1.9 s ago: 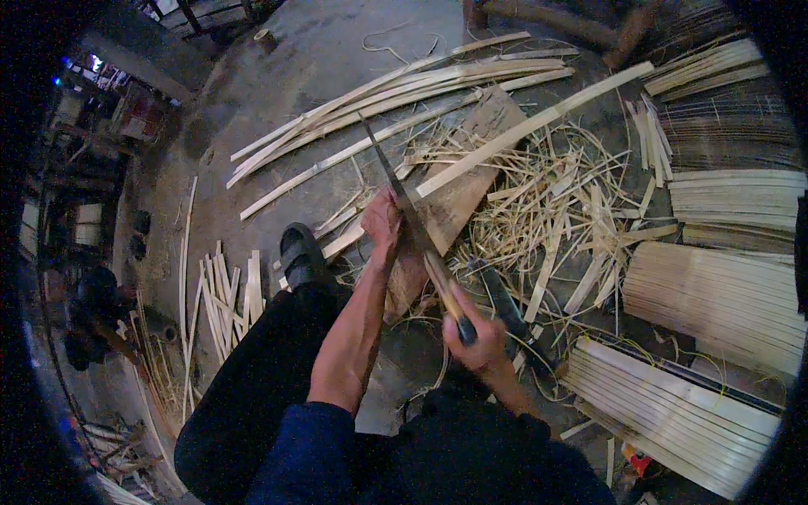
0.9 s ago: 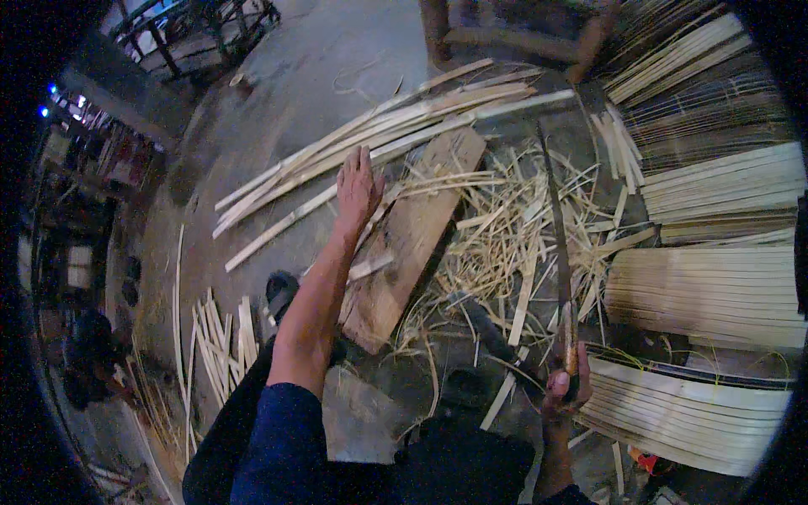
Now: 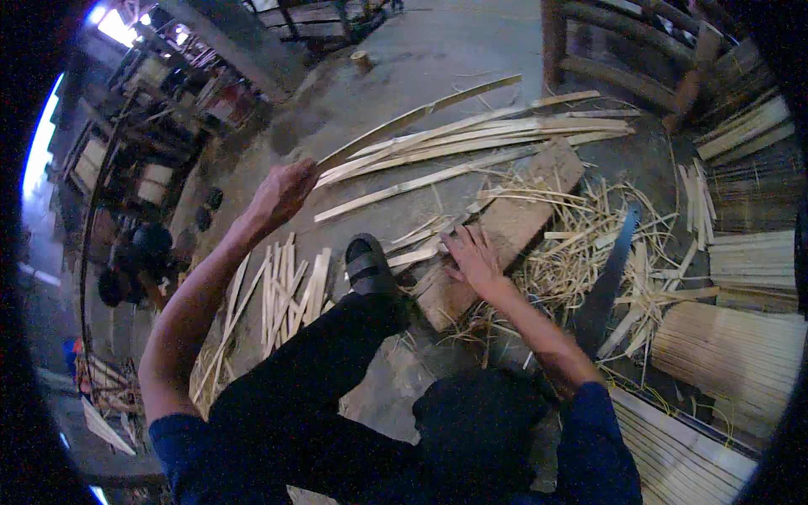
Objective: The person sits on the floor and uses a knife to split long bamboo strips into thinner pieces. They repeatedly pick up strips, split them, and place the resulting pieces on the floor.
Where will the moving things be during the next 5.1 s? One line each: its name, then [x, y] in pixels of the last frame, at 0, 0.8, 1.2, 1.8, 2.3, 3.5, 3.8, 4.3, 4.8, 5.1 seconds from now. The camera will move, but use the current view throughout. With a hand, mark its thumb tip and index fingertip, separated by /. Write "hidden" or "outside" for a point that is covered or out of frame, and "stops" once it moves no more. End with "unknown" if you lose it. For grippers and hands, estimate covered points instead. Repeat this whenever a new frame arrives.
pale bamboo strip with a node: [404, 120] [447, 251] [411, 290] [391, 285] [396, 282] [410, 279] [421, 274] [430, 274] [456, 269] [482, 249]
short flat bamboo slat: [410, 258] [392, 357] [420, 278] [369, 270] [361, 287] [367, 285] [389, 280] [391, 283] [412, 281] [387, 283]
left hand: [314, 177]/[307, 176] [340, 304]/[344, 291] [340, 319]/[342, 308] [317, 309]/[318, 304] [318, 305]/[316, 300] [319, 300]/[323, 299] [320, 301]/[324, 300] [323, 302]/[326, 302] [383, 290]/[368, 268] [467, 267]/[463, 250]
right hand: [452, 261]/[451, 239] [470, 342]/[456, 323] [505, 293]/[497, 268] [438, 265]/[432, 249] [432, 275]/[425, 259] [440, 268]/[433, 255] [478, 246]/[477, 240] [474, 260]/[484, 253] [481, 261]/[493, 253] [467, 255]/[471, 228]

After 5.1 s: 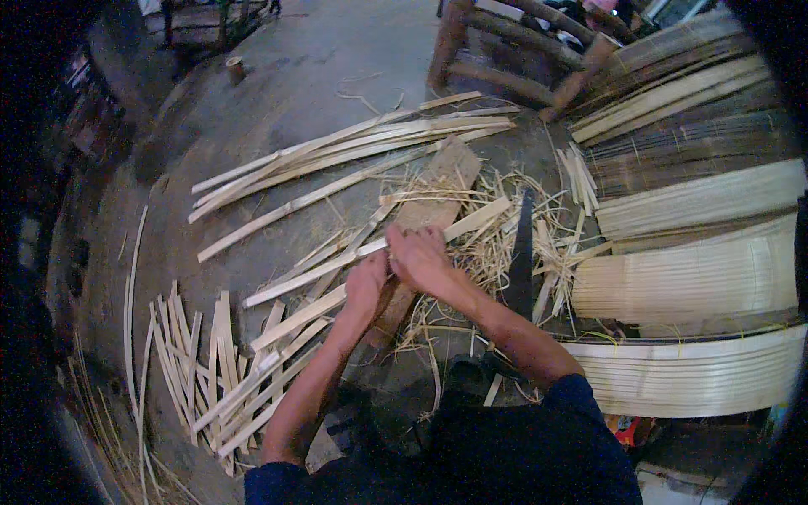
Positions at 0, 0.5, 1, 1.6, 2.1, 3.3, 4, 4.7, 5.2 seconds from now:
hand saw: [520, 259] [520, 259] [512, 280] [584, 252] [445, 275] [427, 262] [531, 233] [518, 232] [518, 232]
pale bamboo strip with a node: [410, 252] [369, 233] [404, 231] [404, 240] [396, 242] [395, 234] [357, 241] [193, 317] [226, 309]
short flat bamboo slat: [316, 309] [318, 296] [320, 283] [328, 284] [325, 283] [325, 282] [342, 256] [178, 319] [226, 309]
small bamboo offcut: hidden hidden hidden hidden hidden hidden [521, 328] [544, 275] hidden
left hand: [395, 274]/[386, 257] [366, 261]/[343, 264] [406, 250]/[379, 247] [406, 245]/[395, 246] [383, 241]/[377, 242] [384, 229]/[381, 239] [386, 184]/[376, 205] [265, 281]/[249, 286] [336, 320]/[328, 320]
right hand: [398, 261]/[400, 232] [472, 315]/[476, 299] [484, 376]/[491, 356] [553, 374]/[563, 358] [479, 357]/[488, 326] [473, 353]/[476, 324] [538, 305]/[542, 283] [541, 300]/[547, 290] [532, 216]/[532, 208]

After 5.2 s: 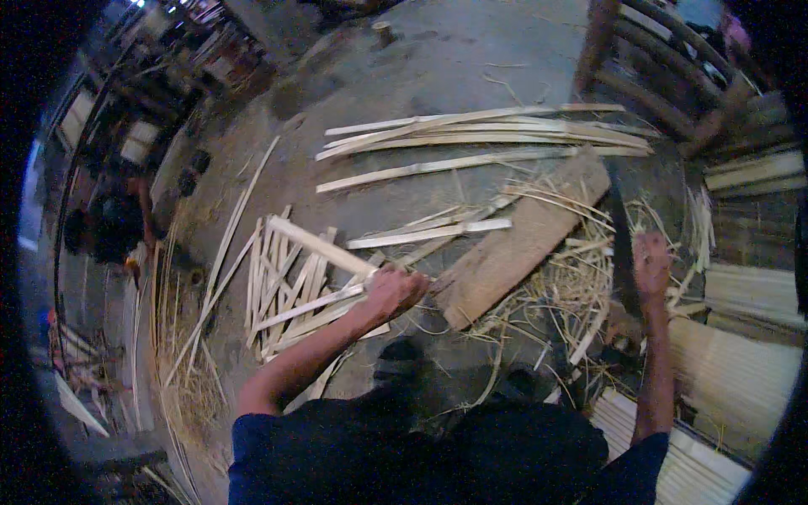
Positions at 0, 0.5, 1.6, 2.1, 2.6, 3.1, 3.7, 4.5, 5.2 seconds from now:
pale bamboo strip with a node: [322, 249] [388, 256] [318, 320] [315, 284] [316, 347] [315, 340] [367, 330] [363, 294] [363, 294]
short flat bamboo slat: [322, 249] [374, 256] [349, 308] [349, 308] [337, 324] [328, 258] [341, 198] [349, 196] [330, 229]
short pale bamboo slat: [429, 234] [425, 230] [371, 179] [391, 177] [391, 177] [391, 177] hidden hidden hidden
left hand: [421, 288]/[414, 286] [464, 324]/[467, 319] [328, 321]/[319, 307] [295, 308]/[294, 301] [312, 362]/[309, 357] [299, 321]/[304, 324] [362, 332]/[354, 316] [353, 341]/[366, 339] [366, 339]/[357, 319]
right hand: [637, 244]/[640, 235] [450, 241]/[451, 227] [406, 182]/[389, 160] [414, 273]/[406, 260] [412, 309]/[411, 299] [390, 289]/[399, 304] [410, 240]/[406, 217] [430, 217]/[430, 205] [418, 239]/[418, 228]

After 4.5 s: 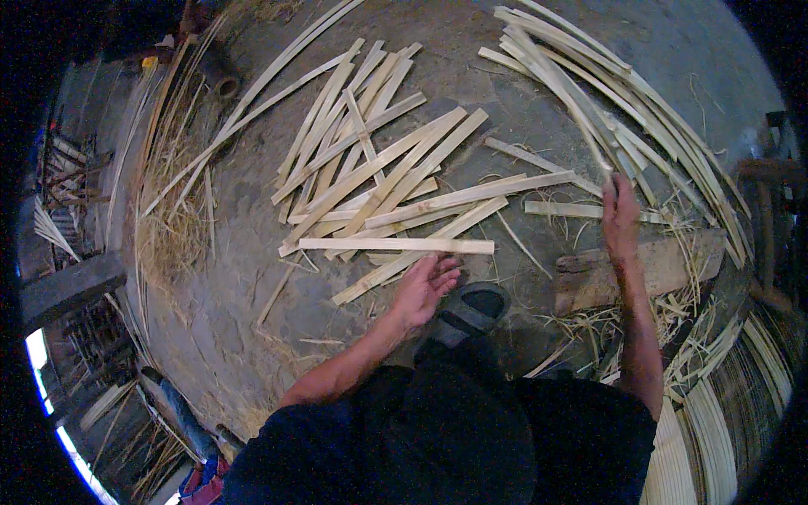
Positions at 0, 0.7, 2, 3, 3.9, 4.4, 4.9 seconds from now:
short flat bamboo slat: [562, 101] [506, 116] [601, 133] [701, 236] [749, 253] [616, 183] [605, 187]
long bamboo strip: hidden hidden hidden hidden [668, 196] [608, 264] [599, 256]
bunch of short bamboo slats: [391, 196] [386, 208] [351, 173] [375, 159] stops
left hand: [432, 253]/[447, 256] [444, 253]/[450, 228] [386, 203]/[373, 159] [573, 153]/[586, 126] [560, 134]/[551, 126] [544, 232]/[561, 214] [467, 142]/[461, 132]
right hand: [609, 189]/[614, 174] [585, 199]/[587, 185] [624, 232]/[627, 221] [661, 318]/[666, 314] [684, 323]/[692, 322] [612, 260]/[626, 251] [624, 271]/[636, 257]

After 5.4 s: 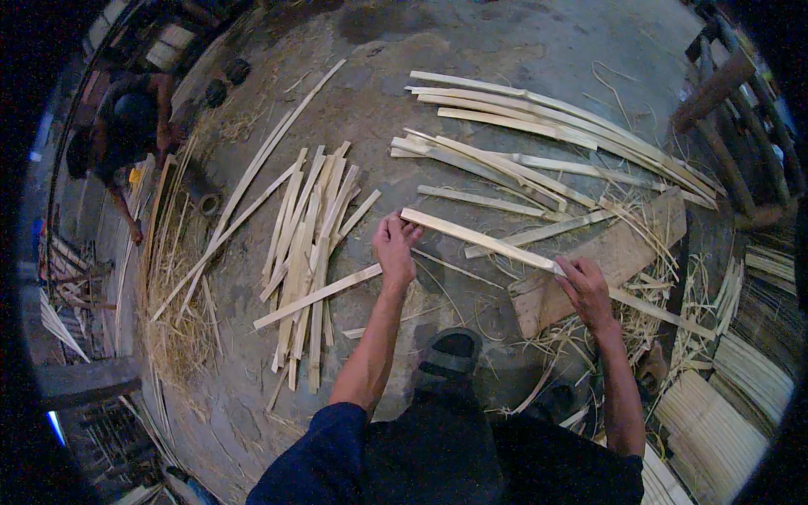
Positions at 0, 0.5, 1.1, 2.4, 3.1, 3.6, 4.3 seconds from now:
hand saw: [673, 309] [673, 309] [673, 309] [669, 313] [675, 388] [656, 315] [623, 310]
short flat bamboo slat: [480, 240] [492, 246] [489, 248] [516, 256] [520, 251] [522, 248] [514, 247]
long bamboo strip: [555, 270] [572, 276] [588, 281] [687, 227] [675, 241] [653, 236] [652, 235]
left hand: [396, 217]/[403, 213] [399, 216]/[398, 214] [393, 220]/[390, 217] [609, 252]/[591, 239] [611, 248]/[596, 249] [599, 238]/[591, 230] [581, 228]/[578, 230]
right hand: [564, 282]/[562, 260] [581, 271]/[585, 259] [581, 277]/[587, 278] [633, 390]/[642, 385] [619, 472]/[611, 461] [637, 396]/[652, 379] [606, 413]/[631, 389]

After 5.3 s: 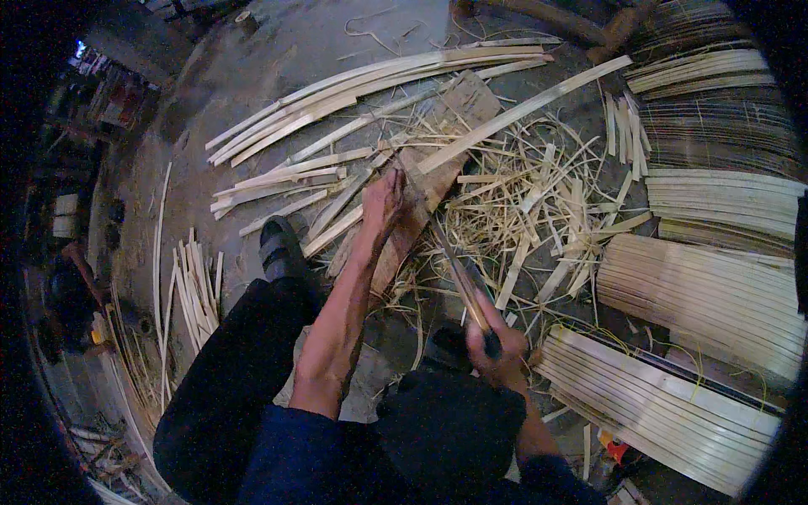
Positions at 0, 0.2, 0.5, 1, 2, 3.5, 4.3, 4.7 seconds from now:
hand saw: [442, 240] [414, 210] [458, 259] [578, 242] [569, 223] stops
short flat bamboo slat: [337, 230] [329, 226] [337, 230] [348, 221] [352, 216] [322, 215] [320, 243] [318, 249]
long bamboo strip: [473, 138] [475, 129] [505, 141] [542, 151] [358, 66] [346, 235] [349, 246] [349, 245]
left hand: [395, 175]/[394, 177] [386, 174]/[381, 174] [395, 170]/[386, 170] [452, 172]/[452, 153] [227, 138]/[215, 135] [285, 268]/[265, 250] [263, 267]/[266, 262] [259, 266]/[265, 263]
right hand: [474, 325]/[479, 294] [451, 303]/[460, 269] [479, 335]/[488, 304] [561, 327]/[581, 311] [392, 201]/[384, 179] [413, 229]/[409, 209] [408, 231]/[398, 215] [402, 232]/[390, 217]

